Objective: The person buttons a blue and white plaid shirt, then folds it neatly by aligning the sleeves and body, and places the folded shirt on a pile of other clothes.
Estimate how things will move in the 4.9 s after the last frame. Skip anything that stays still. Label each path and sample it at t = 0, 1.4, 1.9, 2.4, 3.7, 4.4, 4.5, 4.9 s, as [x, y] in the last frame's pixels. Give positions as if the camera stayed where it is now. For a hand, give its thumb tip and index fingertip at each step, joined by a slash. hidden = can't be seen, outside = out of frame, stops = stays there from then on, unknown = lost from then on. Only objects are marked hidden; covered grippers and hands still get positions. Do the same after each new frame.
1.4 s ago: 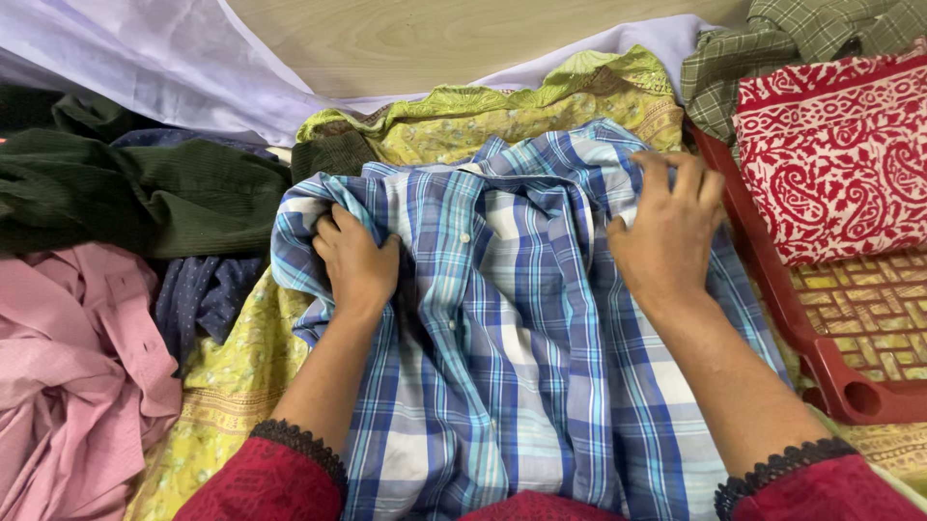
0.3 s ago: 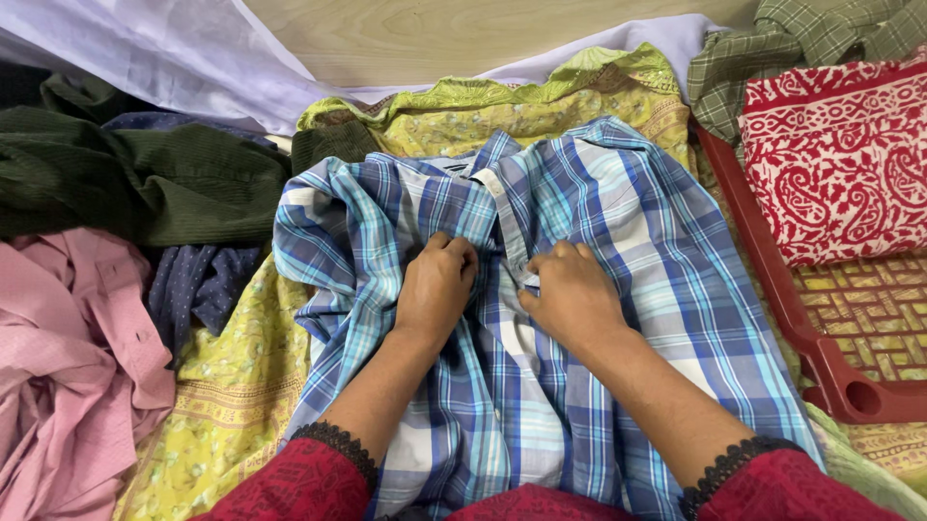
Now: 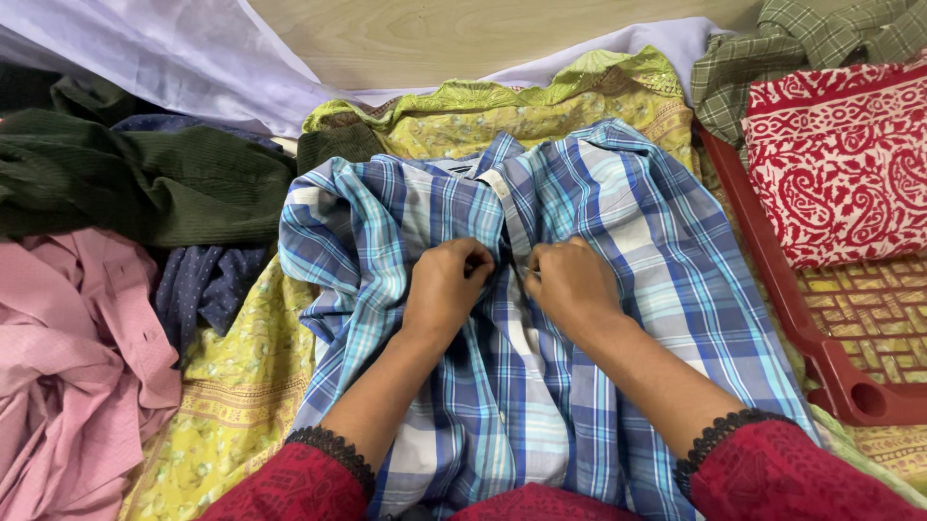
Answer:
blue and white plaid shirt: [524, 321] [524, 322] [522, 322] [521, 325] [531, 343] [533, 345] [535, 346] [534, 353]
left hand: [490, 264]/[487, 254] [508, 267]/[508, 258] [505, 265]/[507, 260] [507, 273]/[493, 258] [474, 321]/[478, 291] [510, 355]/[512, 344] [518, 360]/[507, 343] [526, 368]/[519, 361]
right hand: [530, 274]/[537, 269] [515, 270]/[518, 265] [512, 269]/[519, 268] [510, 266]/[509, 268] [590, 321]/[599, 301] [557, 357]/[560, 356] [552, 354]/[560, 349] [538, 361]/[547, 348]

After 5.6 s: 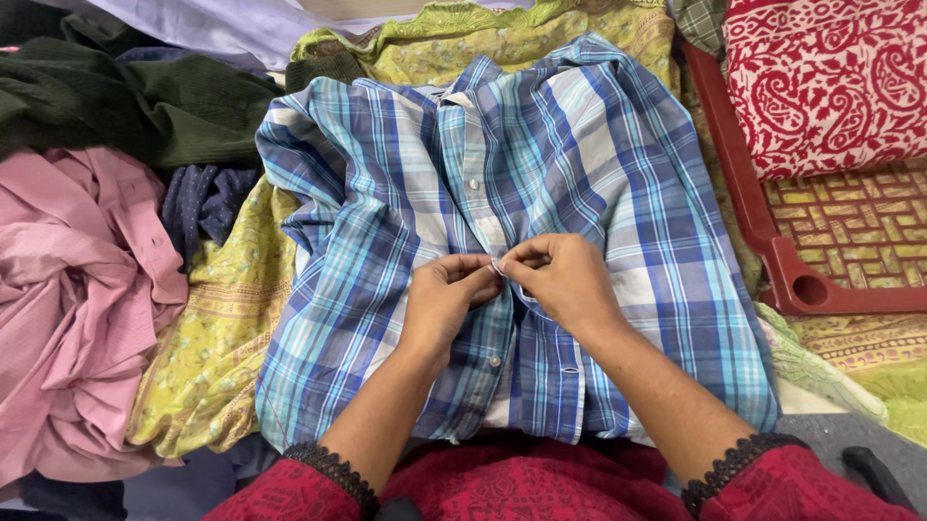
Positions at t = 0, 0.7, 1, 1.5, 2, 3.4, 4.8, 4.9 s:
blue and white plaid shirt: [507, 259] [509, 261] [512, 261] [517, 266] [511, 266] [513, 216] [525, 238] [528, 239]
left hand: [490, 267]/[496, 265] [496, 273]/[484, 261] [470, 274]/[449, 249] [374, 269]/[323, 235] [354, 248]/[345, 236] [345, 81]/[345, 72] [488, 216]/[485, 209] [488, 221]/[489, 213]
right hand: [504, 264]/[511, 265] [509, 269]/[505, 270] [552, 256]/[562, 238] [596, 282]/[671, 211] [634, 262]/[700, 228] [633, 26]/[627, 27] [530, 211]/[549, 210] [529, 213]/[538, 205]

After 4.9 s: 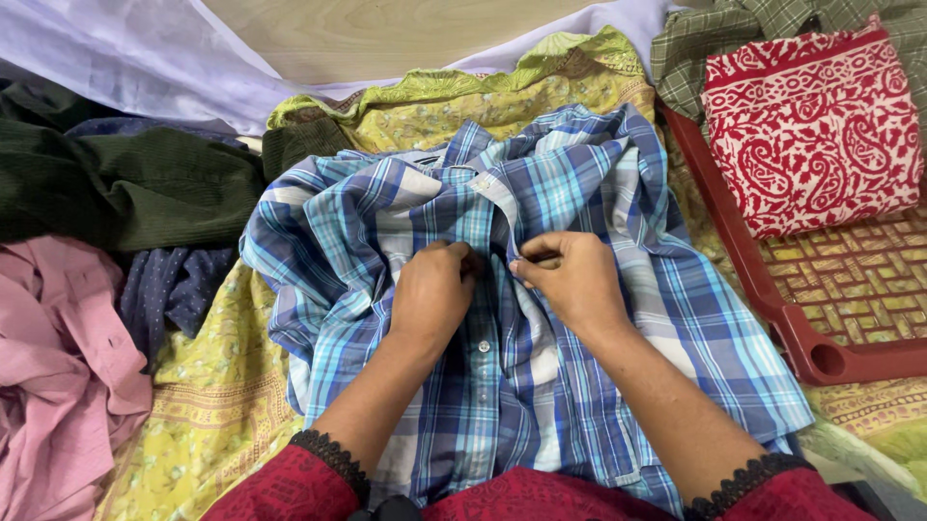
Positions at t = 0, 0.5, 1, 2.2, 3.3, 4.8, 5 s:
left hand: [469, 272]/[470, 264] [475, 277]/[475, 264] [494, 268]/[493, 258] [486, 270]/[488, 262] [479, 272]/[455, 273] [476, 271]/[448, 241] [474, 272]/[449, 240]
right hand: [510, 265]/[519, 257] [500, 271]/[506, 259] [503, 270]/[508, 262] [493, 275]/[503, 264] [486, 278]/[495, 274] stops

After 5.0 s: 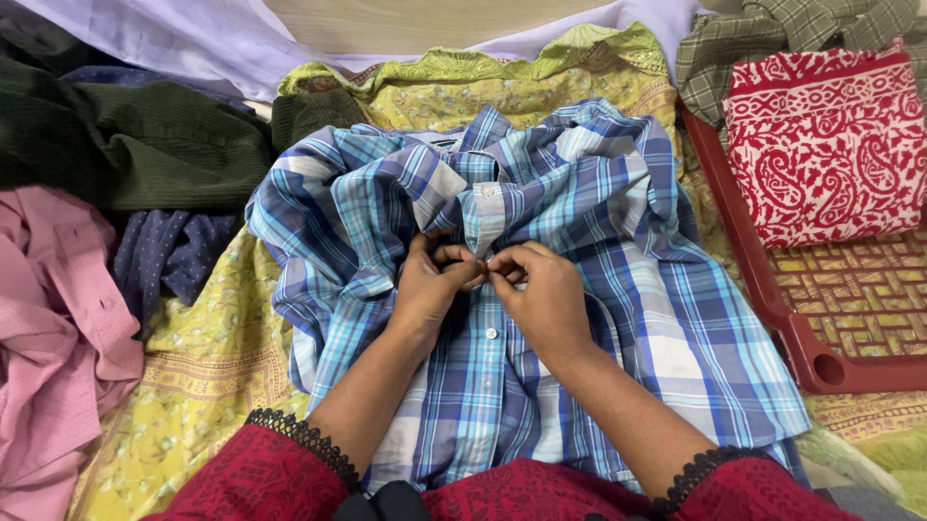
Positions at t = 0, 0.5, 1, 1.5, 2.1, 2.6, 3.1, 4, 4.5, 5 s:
blue and white plaid shirt: [507, 285] [508, 286] [505, 284] [502, 285] [506, 285] [504, 285] [505, 292] [512, 309] [524, 308] [518, 301]
left hand: [479, 264]/[453, 230] [479, 271]/[455, 232] [477, 264]/[451, 232] [478, 264]/[450, 234] [485, 277]/[464, 235] [484, 280]/[467, 248] [499, 341]/[488, 311] [508, 307]/[495, 308] [536, 262]/[535, 250] [523, 283]/[519, 270]
right hand: [491, 274]/[494, 264] [487, 275]/[492, 267] [483, 273]/[492, 264] [483, 278]/[493, 272] [499, 265]/[499, 270] [490, 290]/[497, 276] [539, 334]/[541, 281] [582, 278]/[582, 271] [566, 259]/[564, 253] [538, 280]/[541, 277]

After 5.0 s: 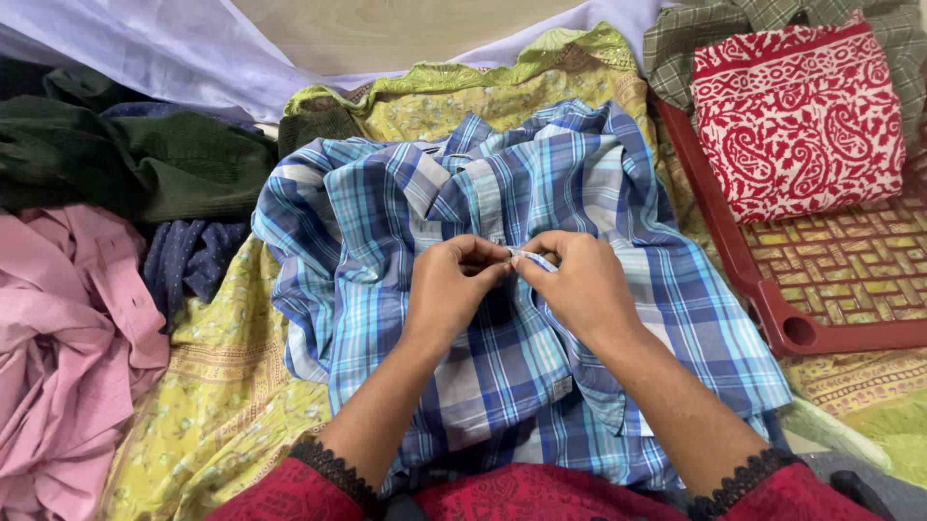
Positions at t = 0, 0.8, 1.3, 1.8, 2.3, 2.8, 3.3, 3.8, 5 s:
blue and white plaid shirt: [504, 282] [503, 275] [500, 272] [499, 269] [500, 269] [502, 273] [507, 288] [514, 290] [514, 304]
left hand: [507, 266]/[505, 255] [493, 261]/[493, 251] [491, 249]/[477, 230] [484, 240]/[468, 225] [495, 252]/[479, 228] [493, 279]/[490, 249] [482, 308]/[478, 286] [516, 355]/[500, 325] [438, 260]/[443, 256]
right hand: [519, 261]/[524, 259] [506, 261]/[513, 257] [499, 263]/[504, 251] [496, 247]/[505, 242] [508, 241]/[507, 242] [503, 287]/[512, 251] [493, 378]/[496, 307] [533, 340]/[535, 325] [575, 272]/[573, 219]

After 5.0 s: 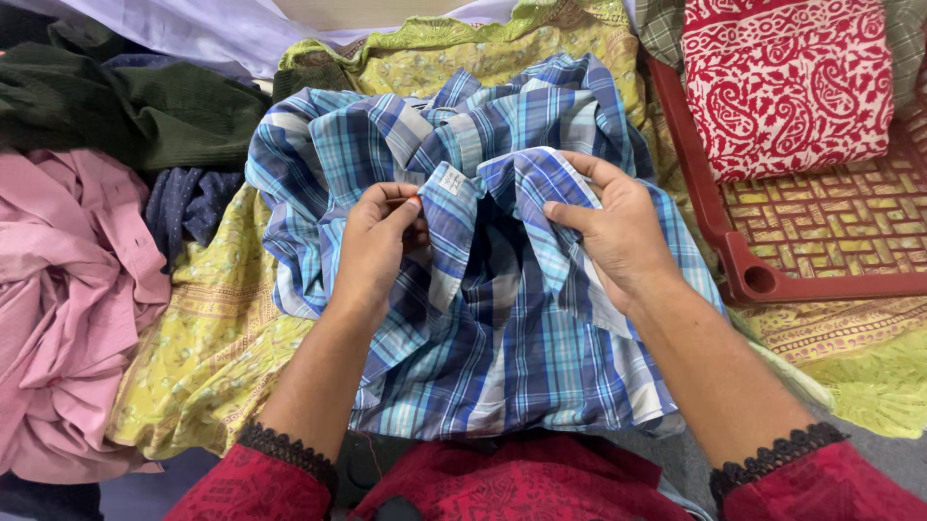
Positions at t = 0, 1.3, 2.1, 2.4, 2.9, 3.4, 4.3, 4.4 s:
blue and white plaid shirt: [485, 243] [491, 236] [488, 247] [486, 251] [485, 264] [485, 262] [485, 272] [483, 271]
left hand: [413, 199]/[419, 196] [478, 288]/[476, 273] [401, 267]/[368, 206] [363, 264]/[368, 223] [375, 316]/[380, 276] [383, 250]/[344, 231] [376, 339]/[382, 322] [380, 304]/[382, 295]
right hand: [543, 208]/[545, 157] [530, 262]/[526, 294] [593, 243]/[656, 184] [614, 220]/[637, 207] [635, 275]/[626, 292] [598, 229]/[627, 210] [646, 361]/[642, 320] [623, 353]/[632, 318]

